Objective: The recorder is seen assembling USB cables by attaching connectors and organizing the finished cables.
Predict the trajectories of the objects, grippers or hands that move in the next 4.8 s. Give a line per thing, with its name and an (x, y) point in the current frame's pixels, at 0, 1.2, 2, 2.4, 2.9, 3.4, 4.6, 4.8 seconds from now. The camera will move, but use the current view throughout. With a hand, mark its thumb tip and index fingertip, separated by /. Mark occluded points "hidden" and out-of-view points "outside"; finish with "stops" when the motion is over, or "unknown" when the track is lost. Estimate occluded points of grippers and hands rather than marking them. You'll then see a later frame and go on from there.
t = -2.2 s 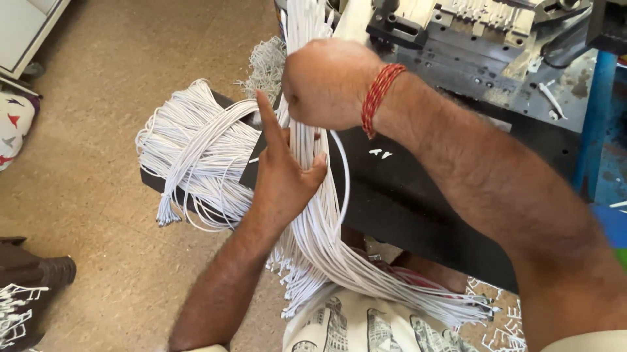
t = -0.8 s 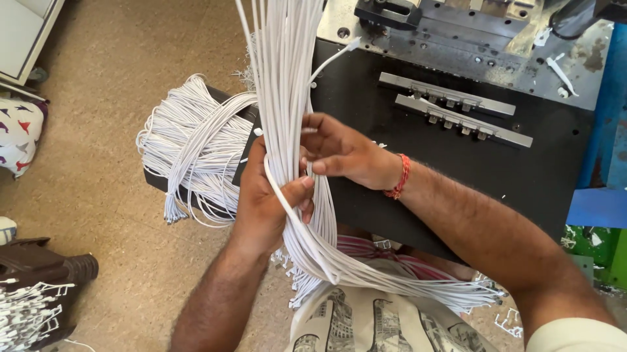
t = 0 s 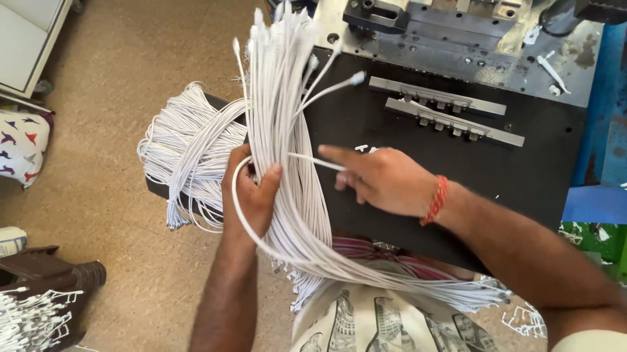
large bundle of white cables: (279, 186) (307, 199) (305, 196) (300, 190) (305, 186) (307, 183) (328, 169) (350, 162)
left hand: (278, 171)/(260, 151) (313, 139)/(309, 132) (287, 128)/(298, 126) (265, 85)/(277, 99) (250, 22)/(252, 43) (229, 22)/(231, 30) outside/(258, 5) outside
right hand: (348, 181)/(325, 158) (329, 186)/(337, 176) (331, 169)/(325, 149) (327, 194)/(345, 200) (325, 260)/(349, 266) (339, 255)/(352, 255) (412, 326)/(400, 292) (432, 334)/(416, 298)

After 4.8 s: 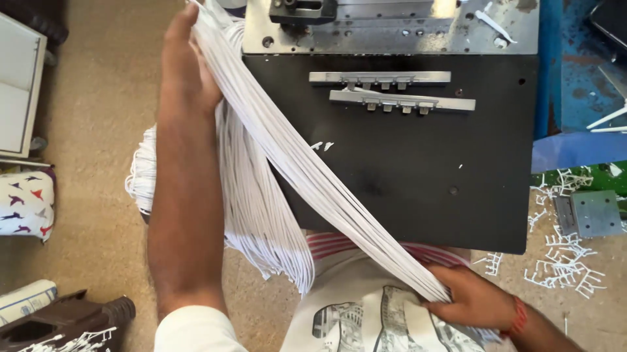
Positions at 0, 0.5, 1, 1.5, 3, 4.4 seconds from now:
large bundle of white cables: (294, 161) (288, 159) (263, 141) stops
small bunch of white USB cables: hidden hidden (370, 206) (377, 195) (437, 195) (455, 198)
left hand: (188, 12)/(189, 14) (365, 256)/(365, 208) (361, 258)/(361, 226) (367, 232)/(364, 214) (422, 216)/(422, 211) (391, 94)/(405, 99)
right hand: (428, 309)/(408, 276) (411, 303)/(405, 290) (430, 270)/(422, 267) (437, 267)/(434, 252) (532, 231)/(509, 176) (417, 146)/(406, 157)

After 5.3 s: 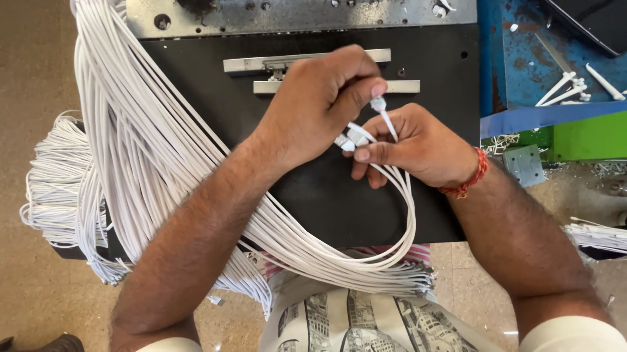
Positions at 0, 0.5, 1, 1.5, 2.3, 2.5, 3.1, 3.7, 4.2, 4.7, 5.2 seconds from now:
small bunch of white USB cables: (408, 196) (409, 199) (420, 197) (432, 203) (422, 208) (425, 205) (440, 194) (428, 201) (424, 195) (414, 208) (408, 196)
metal jig bar with four prongs: (338, 87) (338, 87) (338, 87) (355, 76) (356, 91) (360, 91) (359, 96) (363, 94) (363, 96) (363, 89) (379, 109)
metal jig bar with four prongs: (299, 62) (299, 62) (299, 62) (317, 57) (318, 71) stops
left hand: (380, 86)/(371, 83) (376, 97)/(407, 52) (352, 80)/(357, 47) (333, 104)/(319, 91) (335, 150)/(334, 112) (333, 149)/(332, 114) (332, 152)/(330, 117) (330, 150)/(330, 114) (332, 151)/(343, 87) (329, 150)/(347, 79) (348, 154)/(356, 112)
right hand: (363, 152)/(353, 157) (363, 151)/(357, 159) (377, 125)/(367, 130) (380, 124)/(384, 121) (364, 143)/(374, 139) (372, 145)/(376, 141) (395, 122)/(391, 124) (379, 122)/(378, 124) (378, 136)/(381, 126) (375, 132)/(381, 129) (370, 118)/(375, 106)

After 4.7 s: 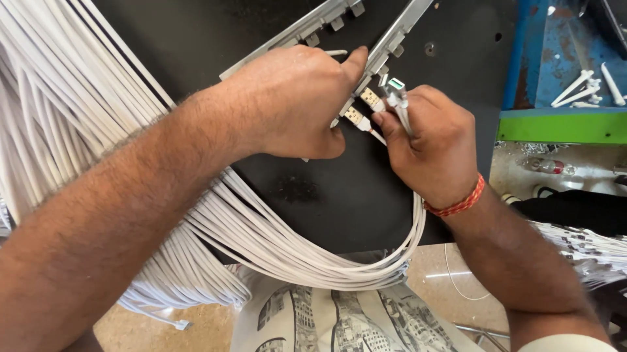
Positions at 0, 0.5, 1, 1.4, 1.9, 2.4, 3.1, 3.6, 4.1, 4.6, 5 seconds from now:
small bunch of white USB cables: (418, 210) (429, 204) (426, 197) (431, 190) (428, 192) (429, 191) (436, 196) (435, 211) (439, 195) (437, 194) (446, 198)
metal jig bar with four prongs: (377, 59) (392, 88) (387, 68) (380, 55) (397, 46) stops
thin metal blade: (570, 49) (570, 49) (570, 49) (570, 49) (570, 49) (570, 49) (570, 49) (570, 49) (570, 49) (570, 49) (584, 52)
left hand: (322, 133)/(352, 41) (347, 141)/(361, 88) (348, 97)/(328, 80) (343, 96)/(333, 56) (411, 124)/(409, 114) (420, 140)/(419, 129) (416, 141)/(417, 128) (426, 164)/(457, 140) (395, 133)/(439, 124) (401, 117)/(444, 107) (402, 115)/(453, 107)
right hand: (379, 116)/(389, 113) (389, 102)/(398, 87) (394, 117)/(397, 114) (405, 113)/(408, 107) (410, 123)/(412, 118) (412, 122)/(418, 118) (421, 125)/(432, 113) (413, 154)/(382, 137) (605, 47)/(606, 32) (546, 60)/(552, 53) (543, 62)/(550, 48)

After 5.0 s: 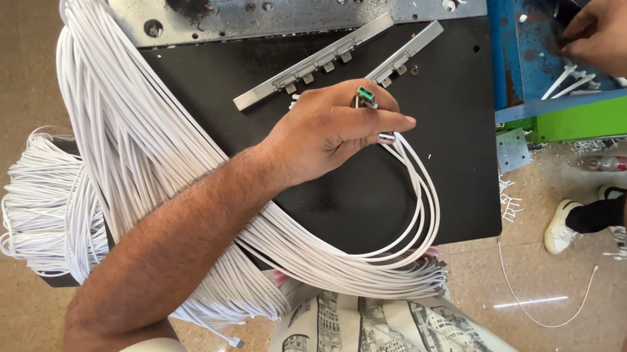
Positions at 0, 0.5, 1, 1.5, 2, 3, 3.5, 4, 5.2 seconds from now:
small bunch of white USB cables: (426, 200) (426, 198) (428, 200) (428, 201) (425, 202) (406, 193) (414, 194) (413, 187) (398, 202)
thin metal blade: (555, 47) (556, 45) (491, 197) (478, 195) (452, 172) (438, 112) (461, 114) hidden (441, 126)
left hand: (379, 135)/(410, 123) (381, 136)/(408, 122) (381, 143)/(413, 126) (389, 143)/(416, 126) (391, 147)/(416, 128) (392, 135)/(390, 118) (399, 124)/(404, 116) (383, 121)/(396, 104) (389, 138)/(392, 127)
right hand: (565, 51)/(569, 36) (560, 51)/(566, 42) (513, 201)/(496, 199) (463, 179)/(463, 165) (421, 154)/(438, 139) (424, 110)/(430, 100) (446, 112)/(457, 99) (480, 133)/(497, 121) (409, 115)/(427, 108)

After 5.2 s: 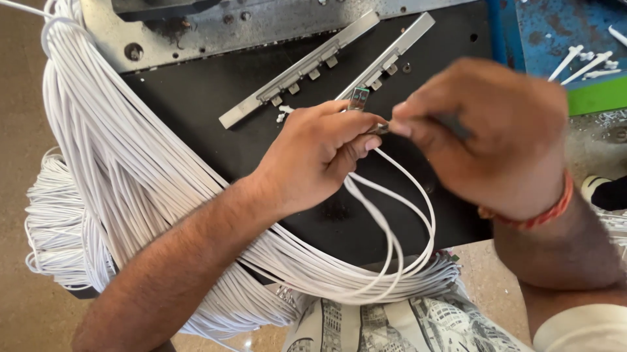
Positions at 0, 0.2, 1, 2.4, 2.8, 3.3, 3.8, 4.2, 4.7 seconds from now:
small bunch of white USB cables: (392, 210) (374, 216) (394, 220) (400, 228) (401, 228) (380, 223) (363, 223) (375, 223) (374, 218)
thin metal blade: (436, 122) (409, 100) (410, 120) (420, 183) (426, 169) (418, 129) (440, 109) (444, 91) (429, 105)
left hand: (377, 142)/(380, 129) (380, 145)/(377, 148) (382, 130)/(405, 118) (386, 175)/(403, 161) (388, 161)/(404, 143) (385, 145)/(396, 123) (383, 141)/(386, 125) (380, 147)/(390, 130) (369, 129)/(376, 121)
right hand: (393, 119)/(412, 110) (393, 111)/(400, 106) (405, 136)/(426, 127) (427, 196)/(460, 184) (425, 181)/(450, 166) (429, 129)/(441, 116) (408, 114)/(418, 95) (417, 107)/(416, 98) (410, 112)/(418, 102)

